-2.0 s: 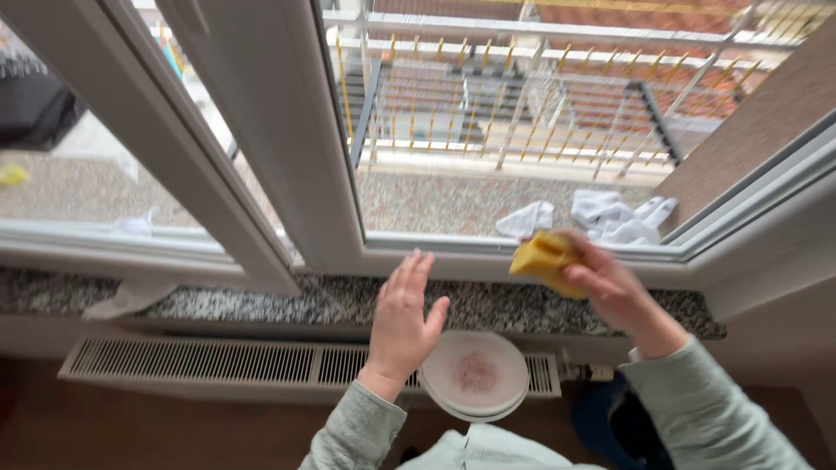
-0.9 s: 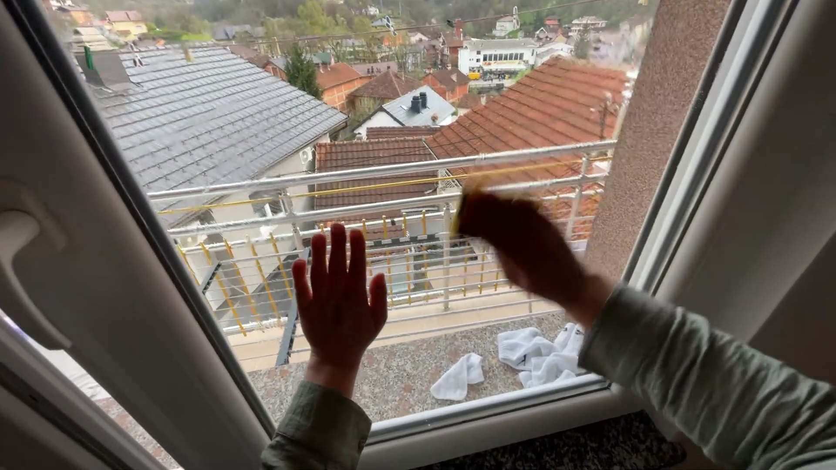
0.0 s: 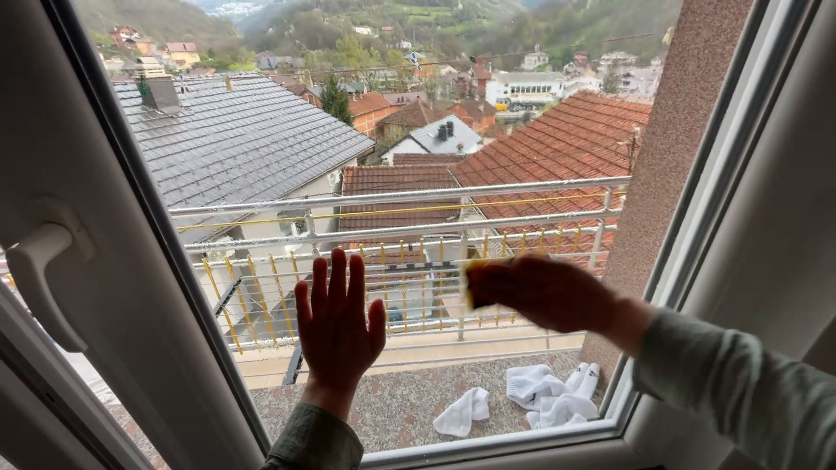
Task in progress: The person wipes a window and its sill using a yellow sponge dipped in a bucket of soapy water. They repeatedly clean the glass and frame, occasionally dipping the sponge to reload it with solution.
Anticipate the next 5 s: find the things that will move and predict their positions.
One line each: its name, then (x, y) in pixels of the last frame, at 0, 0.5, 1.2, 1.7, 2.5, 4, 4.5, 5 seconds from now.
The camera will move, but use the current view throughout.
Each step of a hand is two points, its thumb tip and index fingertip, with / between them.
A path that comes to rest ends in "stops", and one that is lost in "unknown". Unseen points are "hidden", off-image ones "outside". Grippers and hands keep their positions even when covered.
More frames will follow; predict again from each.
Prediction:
yellow sponge with dark scouring side: (481, 283) (396, 267) (339, 156) (611, 91) (608, 276) (545, 340) (338, 311) (515, 243)
left hand: (379, 300)/(359, 262) (379, 303)/(355, 258) (378, 305)/(351, 264) (379, 305)/(342, 263) (381, 311)/(337, 266) (345, 374)/(310, 331) (342, 378)/(305, 338) (346, 374)/(314, 337)
right hand: (512, 289)/(474, 275) (424, 301)/(386, 265) (372, 228)/(344, 161) (548, 173)/(612, 86) (612, 320)/(603, 297) (548, 362)/(536, 341) (370, 329)/(328, 317) (497, 287)/(518, 245)

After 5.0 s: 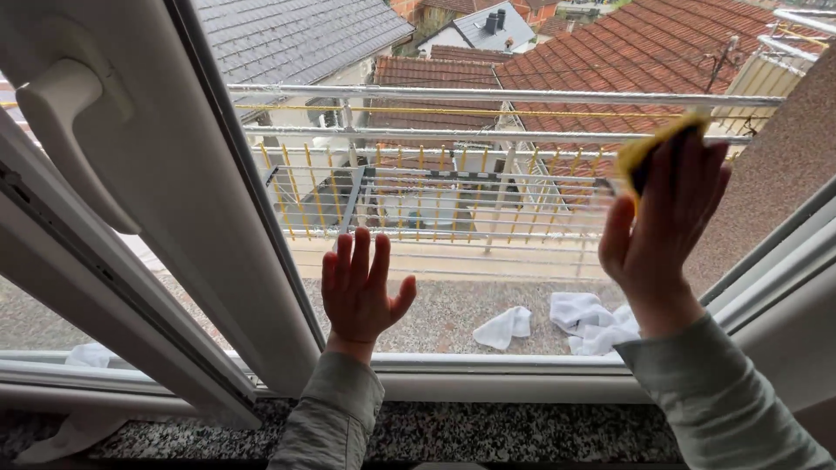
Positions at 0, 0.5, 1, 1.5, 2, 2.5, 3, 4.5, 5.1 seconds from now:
yellow sponge with dark scouring side: (657, 151) (447, 246) (809, 101) (567, 260) (597, 249) (630, 237) (629, 173) outside (811, 180)
left hand: (414, 278)/(384, 236) (413, 280)/(386, 235) (413, 282)/(386, 236) (413, 282)/(383, 236) (407, 280)/(371, 238) (405, 278)/(367, 237) (398, 278)/(357, 235) (520, 236)/(475, 180) (477, 287)/(459, 239)
right hand: (617, 205)/(660, 154) (450, 282)/(438, 250) (671, 171)/(815, 107) (537, 303)/(551, 266) (641, 91)/(765, 21) (584, 282)/(632, 237) (573, 241)/(636, 180) (727, 147)/outside (680, 238)/(804, 180)

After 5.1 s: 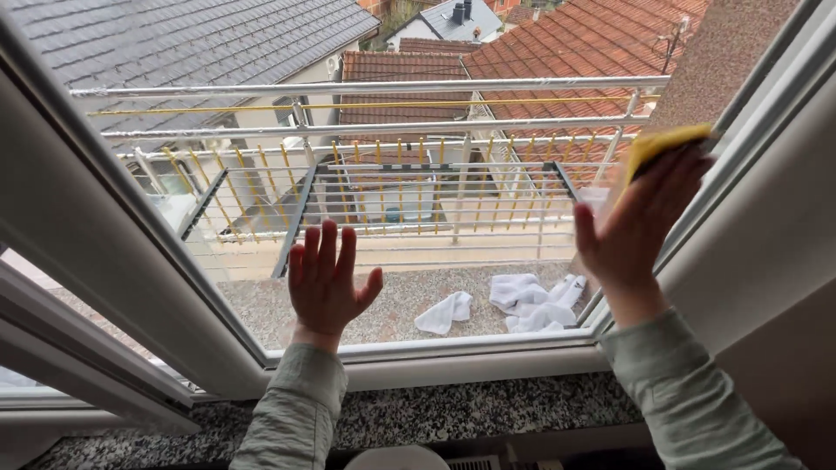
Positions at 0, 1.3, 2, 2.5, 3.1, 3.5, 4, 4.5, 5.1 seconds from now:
yellow sponge with dark scouring side: (664, 150) (466, 72) (447, 70) (370, 244) (310, 257) (373, 372) (499, 363) (424, 374) (378, 433)
left hand: (382, 274)/(353, 228) (328, 266)/(274, 226) (327, 264)/(274, 224) (315, 277)/(268, 233) (293, 303)/(255, 267) (292, 306)/(257, 269) (287, 304)/(243, 274) (300, 458)/(277, 420) outside/(218, 469)
right hand: (561, 212)/(662, 150) (418, 132)/(496, 60) (442, 87)/(461, 39) (397, 264)/(364, 240) (330, 286)/(305, 261) (391, 386)/(367, 369) (508, 381)/(498, 356) (443, 393)/(430, 366) (394, 445)/(379, 425)

